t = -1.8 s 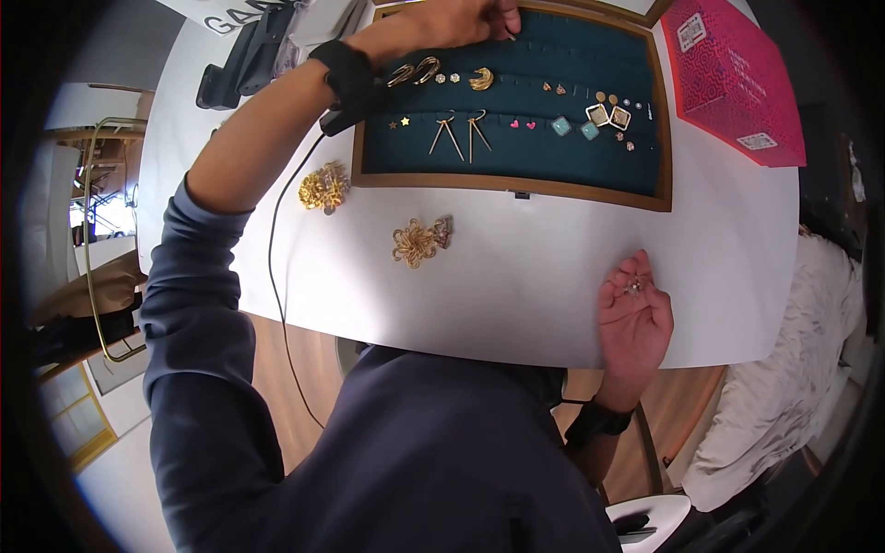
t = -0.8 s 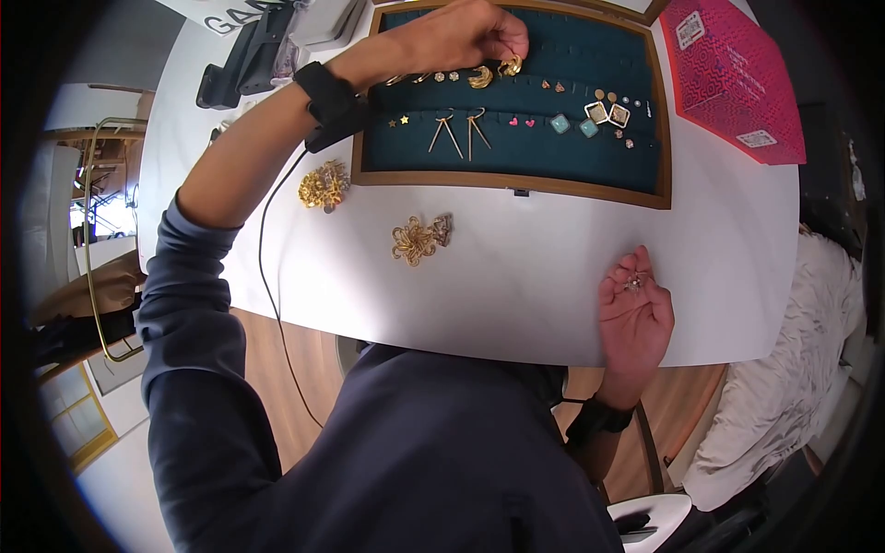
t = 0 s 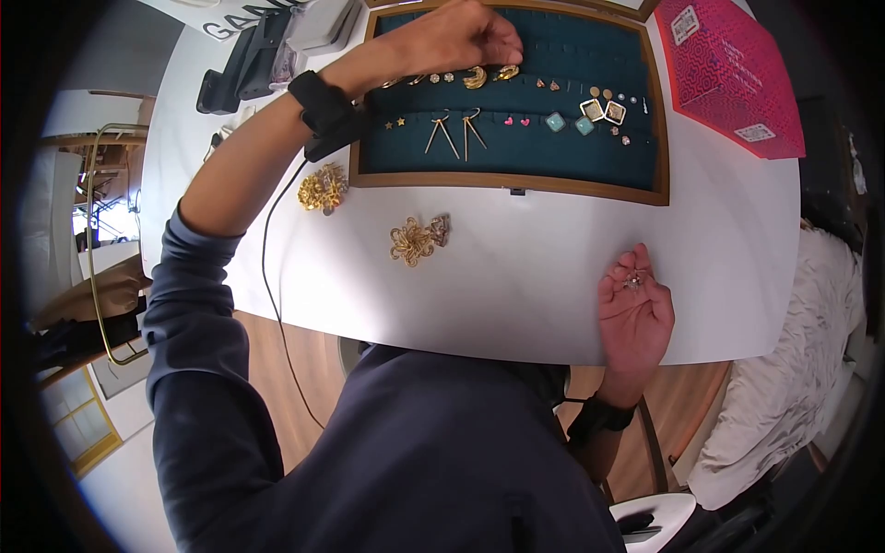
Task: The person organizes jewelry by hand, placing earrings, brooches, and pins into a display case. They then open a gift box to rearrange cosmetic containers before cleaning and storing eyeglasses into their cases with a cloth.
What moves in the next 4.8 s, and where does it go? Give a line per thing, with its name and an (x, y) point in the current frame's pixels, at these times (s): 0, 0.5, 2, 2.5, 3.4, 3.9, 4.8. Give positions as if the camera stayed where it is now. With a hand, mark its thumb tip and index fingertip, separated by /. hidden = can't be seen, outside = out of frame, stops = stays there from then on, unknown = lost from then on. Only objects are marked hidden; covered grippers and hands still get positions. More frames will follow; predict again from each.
left hand: (508, 59)/(506, 63) (501, 75)/(517, 70) (493, 63)/(508, 59) (506, 66)/(512, 74) (413, 85)/(423, 47) (422, 67)/(430, 52) (505, 76)/(507, 72)

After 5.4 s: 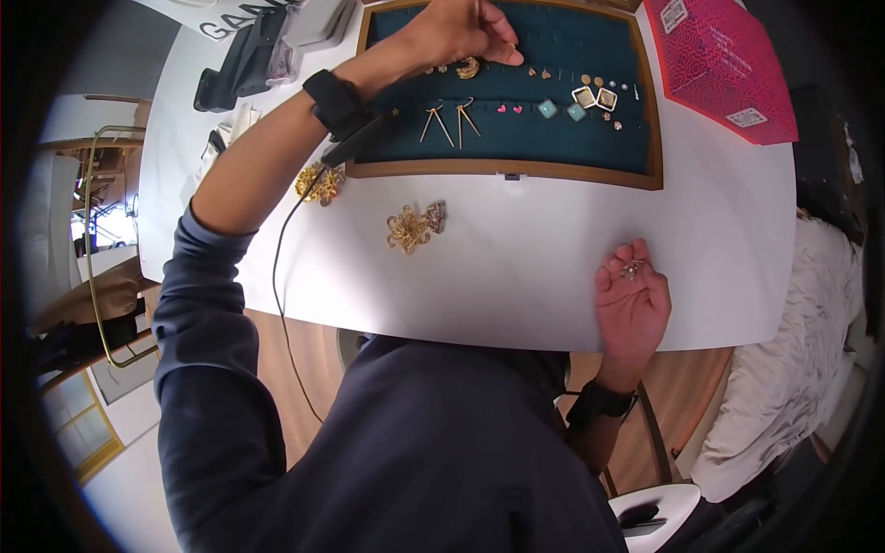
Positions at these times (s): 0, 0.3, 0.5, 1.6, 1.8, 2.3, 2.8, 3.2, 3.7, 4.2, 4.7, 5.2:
chunky gold crescent earring: (469, 68) (469, 68) (469, 68) (474, 40) (478, 53) (483, 65) (494, 62) (496, 69) (497, 66) (497, 66) (501, 63) (482, 54)
left hand: (513, 62)/(507, 54) (523, 73)/(518, 65) (513, 51)/(509, 49) (470, 58)/(474, 39) (475, 67)/(483, 46) (478, 77)/(486, 57) (487, 71)/(500, 52) (492, 81)/(506, 59) (426, 41)/(463, 29) (436, 62)/(445, 47) (494, 72)/(507, 49) (469, 61)/(484, 49)

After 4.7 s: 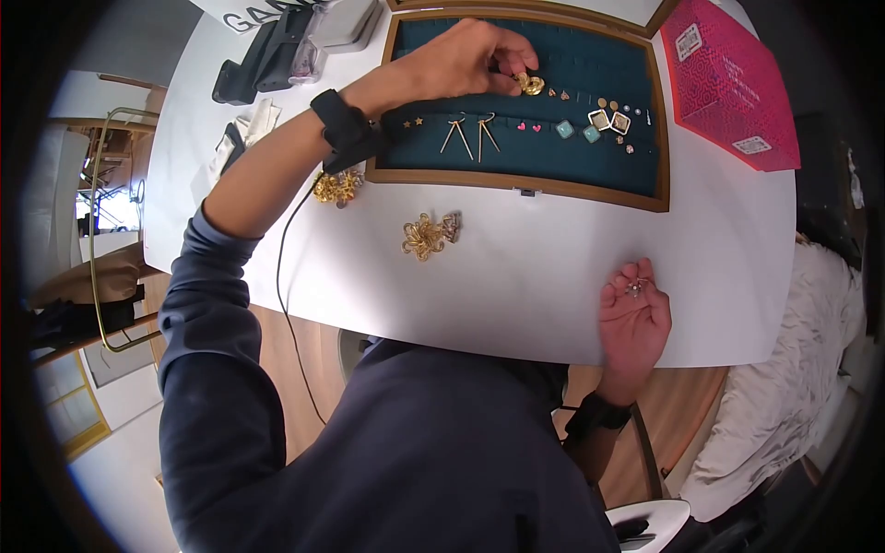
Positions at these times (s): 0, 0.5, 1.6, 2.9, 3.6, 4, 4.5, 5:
chunky gold crescent earring: (523, 82) (505, 71) (504, 80) stops
left hand: (517, 90)/(530, 68) (493, 77)/(507, 67) (448, 76)/(457, 67) (447, 73)/(475, 56) (469, 74)/(488, 58) (465, 73)/(487, 61) (462, 72)/(480, 62) (457, 68)/(473, 63)

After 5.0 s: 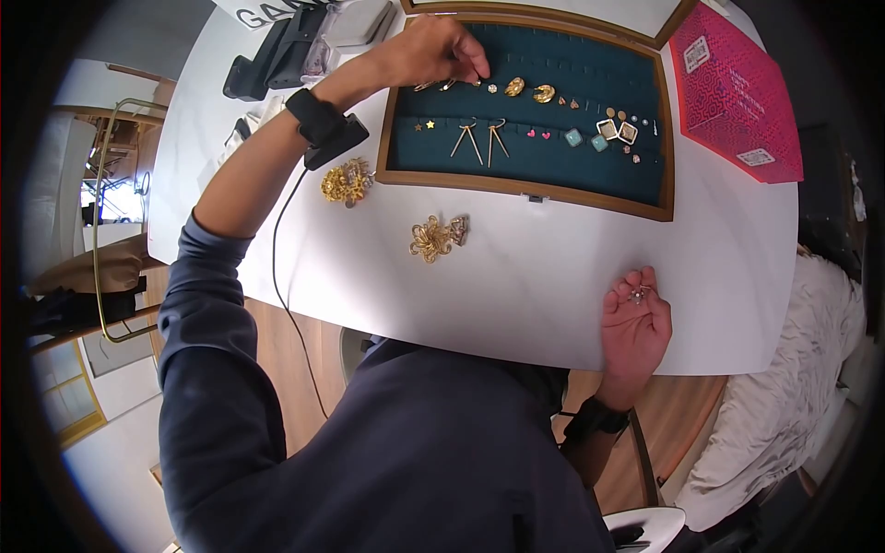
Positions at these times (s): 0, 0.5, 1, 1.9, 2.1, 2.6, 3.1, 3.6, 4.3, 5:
left hand: (469, 73)/(485, 69) (470, 65)/(501, 56) (435, 71)/(440, 59) (448, 91)/(468, 70) (426, 55)/(437, 44) (421, 85)/(440, 73) (446, 78)/(453, 73) (442, 65)/(443, 60) (390, 54)/(398, 32) (476, 270)/(472, 228)

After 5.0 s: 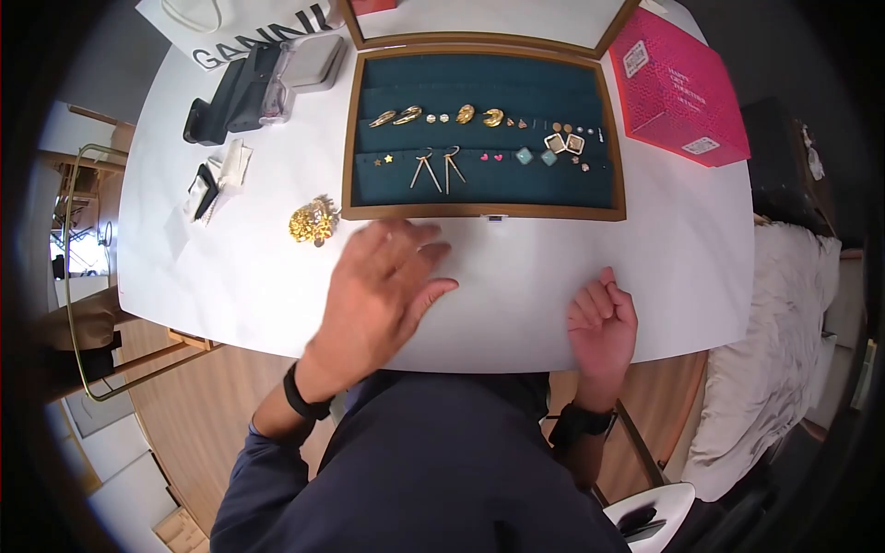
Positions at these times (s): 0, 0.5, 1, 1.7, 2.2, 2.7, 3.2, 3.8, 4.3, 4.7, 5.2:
left hand: (450, 291)/(441, 253) (445, 113)/(467, 79) (473, 105)/(475, 102) (527, 126)/(521, 114) (521, 110)/(522, 102) (525, 85)/(526, 83) (370, 107)/(366, 111) (509, 369)/(512, 351) (503, 362)/(525, 351) (509, 371)/(536, 357) (500, 371)/(528, 355)
right hand: (613, 286)/(610, 277) (617, 293)/(613, 286) (618, 291)/(617, 284) (618, 290)/(617, 285) (619, 289)/(616, 284) (618, 290)/(616, 284) (615, 289)/(611, 280) (568, 282)/(559, 278) (529, 286)/(518, 289) (527, 287)/(516, 290) (525, 287)/(513, 283)

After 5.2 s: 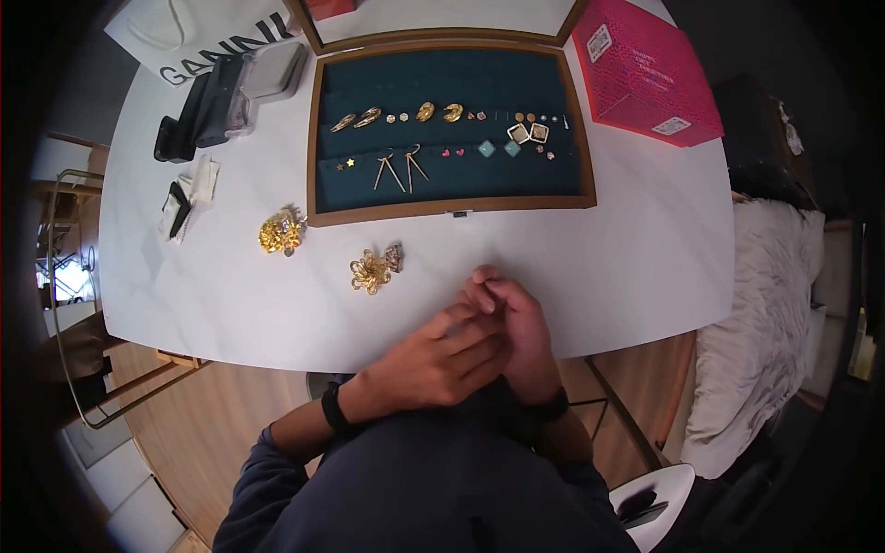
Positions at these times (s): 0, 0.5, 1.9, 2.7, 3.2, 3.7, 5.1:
handful of small stud earrings: hidden hidden (477, 286) (467, 285) (488, 262) (606, 204) (625, 166)
left hand: (476, 369)/(502, 351) (477, 369)/(504, 352) (438, 343)/(438, 335) (405, 310)/(400, 299) (451, 268)/(477, 255) (530, 68)/(531, 67) (549, 83)/(537, 81)
right hand: (495, 282)/(481, 279) (494, 281)/(475, 274) (500, 265)/(462, 240) (493, 269)/(461, 242) (517, 238)/(463, 211) (626, 195)/(604, 162) (637, 152)/(624, 129)

